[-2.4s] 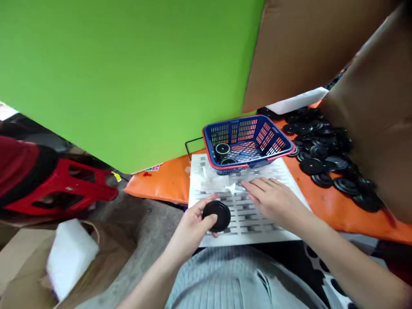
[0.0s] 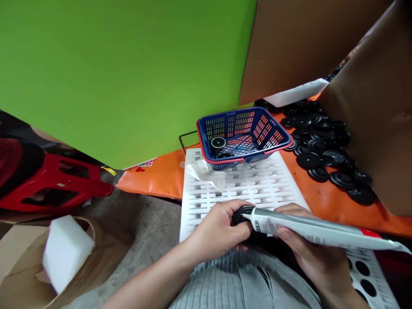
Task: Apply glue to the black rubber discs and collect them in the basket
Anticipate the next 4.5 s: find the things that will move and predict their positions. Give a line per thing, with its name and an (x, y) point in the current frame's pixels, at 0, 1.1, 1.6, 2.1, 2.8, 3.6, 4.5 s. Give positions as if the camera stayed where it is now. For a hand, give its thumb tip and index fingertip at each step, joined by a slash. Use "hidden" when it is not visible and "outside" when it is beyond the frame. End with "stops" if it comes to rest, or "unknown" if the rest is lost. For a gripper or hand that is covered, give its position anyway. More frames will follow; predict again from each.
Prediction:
white glue tube: (319, 230) (333, 254) (338, 257) (342, 260) (339, 263) (337, 265) (333, 264)
black rubber disc: (246, 223) (255, 235) (255, 234) (257, 235) (257, 234) (255, 234) (254, 228)
left hand: (253, 229)/(261, 212) (257, 236)/(270, 227) (263, 231)/(258, 223) (264, 236)/(263, 220) (262, 234)/(267, 219) (262, 235)/(260, 220) (260, 231)/(261, 215)
right hand: (277, 227)/(273, 222) (279, 229)/(281, 239) (285, 227)/(294, 246) (289, 230)/(295, 245) (291, 230)/(295, 245) (294, 233)/(302, 255) (295, 230)/(304, 253)

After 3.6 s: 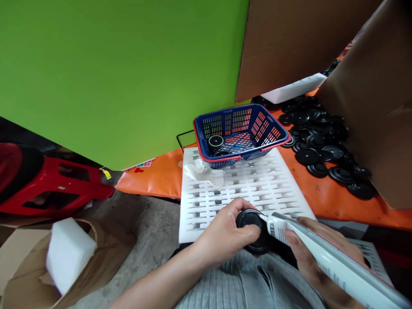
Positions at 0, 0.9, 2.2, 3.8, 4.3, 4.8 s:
white glue tube: (335, 260) (331, 259) (340, 215) (381, 213) outside (359, 240)
black rubber disc: (253, 231) (252, 226) (200, 196) hidden (281, 166) (281, 166)
black rubber disc: (307, 155) (307, 155) (307, 155) hidden (386, 178) (276, 223)
left hand: (260, 232)/(258, 217) (258, 228)/(259, 212) (209, 199)/(209, 187) unknown
right hand: (291, 229)/(299, 251) (292, 226)/(302, 249) (322, 203)/(323, 220) (379, 203)/(368, 217) outside/(393, 230) (301, 224)/(287, 205)

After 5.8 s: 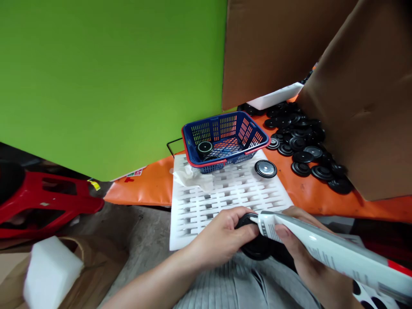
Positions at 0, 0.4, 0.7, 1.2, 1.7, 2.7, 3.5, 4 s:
white glue tube: (332, 251) (333, 252) (331, 254) (326, 255) (322, 254) (308, 261) stops
black rubber disc: (254, 236) (253, 236) (251, 237) (248, 234) (249, 232) (245, 231) stops
left hand: (266, 230)/(267, 228) (263, 228)/(256, 224) (263, 230)/(250, 223) (260, 235)/(252, 219) (257, 231)/(248, 217) (252, 230)/(250, 217) (250, 231)/(249, 213) (252, 226)/(249, 212)
right hand: (276, 230)/(273, 231) (279, 231)/(275, 229) (281, 229)/(277, 229) (279, 229)/(278, 233) (277, 228)/(279, 235) (277, 232)/(289, 258) (279, 239)/(291, 265) (280, 238)/(296, 269)

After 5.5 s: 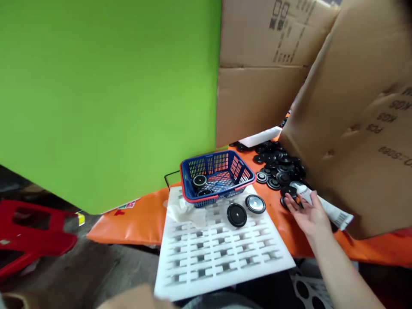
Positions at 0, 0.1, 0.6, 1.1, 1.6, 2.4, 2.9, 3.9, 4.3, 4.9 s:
white glue tube: (325, 206) (329, 208) (320, 206) (318, 219) (299, 249) (296, 263) (309, 279) (317, 285) (317, 289) (316, 294)
black rubber disc: (289, 192) (289, 193) (284, 190) (268, 208) (232, 248) (236, 256) (238, 263) stops
right hand: (312, 193)/(302, 194) (312, 192)/(304, 194) (308, 191)/(302, 192) (312, 212)/(302, 214) (268, 238)/(261, 226) (256, 247)/(253, 239) (260, 253)/(259, 250) (267, 254)/(268, 268) (267, 257)/(266, 272) (269, 264)/(269, 270)

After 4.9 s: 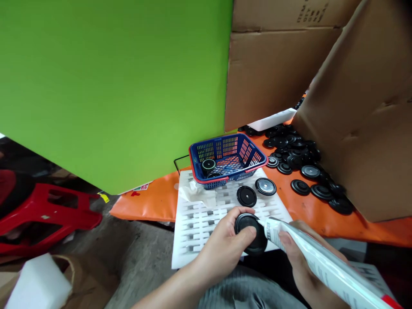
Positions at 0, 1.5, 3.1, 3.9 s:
white glue tube: (328, 264) (310, 263) (334, 203) hidden
black rubber disc: (250, 234) (247, 231) (228, 200) (227, 199)
left hand: (259, 229)/(256, 216) (254, 229)/(253, 219) (231, 200)/(232, 189) (201, 201)/(201, 207)
right hand: (280, 238)/(280, 244) (277, 245)/(283, 258) (325, 195)/(323, 207) unknown

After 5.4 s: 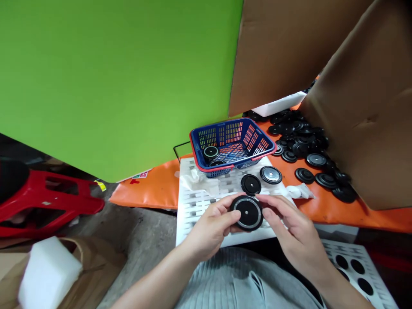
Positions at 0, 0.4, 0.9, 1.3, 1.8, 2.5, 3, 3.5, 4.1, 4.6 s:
black rubber disc: (250, 185) (250, 185) (250, 185) (250, 185) (245, 184) (210, 207) (228, 208) (237, 209) (244, 185) (243, 150)
black rubber disc: (247, 212) (240, 210) (229, 144) (225, 153) stops
thin shiny ring: (247, 212) (241, 210) (229, 144) (225, 153) stops
thin shiny ring: hidden hidden hidden hidden hidden (243, 195) (230, 209) (237, 209) (244, 185) (243, 150)
left hand: (245, 211)/(248, 196) (240, 207)/(245, 209) (231, 207)/(225, 182) (230, 206)/(230, 192) (247, 187)/(246, 180) (196, 195)/(214, 196) (227, 210)/(232, 199) (234, 210)/(241, 194) (238, 195)/(241, 177) (231, 202)/(232, 213)
right hand: (263, 214)/(256, 200) (250, 204)/(245, 202) (232, 142)/(233, 145) (254, 153)/(259, 164) (256, 213)/(250, 214) (252, 206)/(243, 197) (256, 223)/(236, 214) (251, 209)/(241, 196) (253, 173)/(245, 175) (261, 144)/(261, 149)

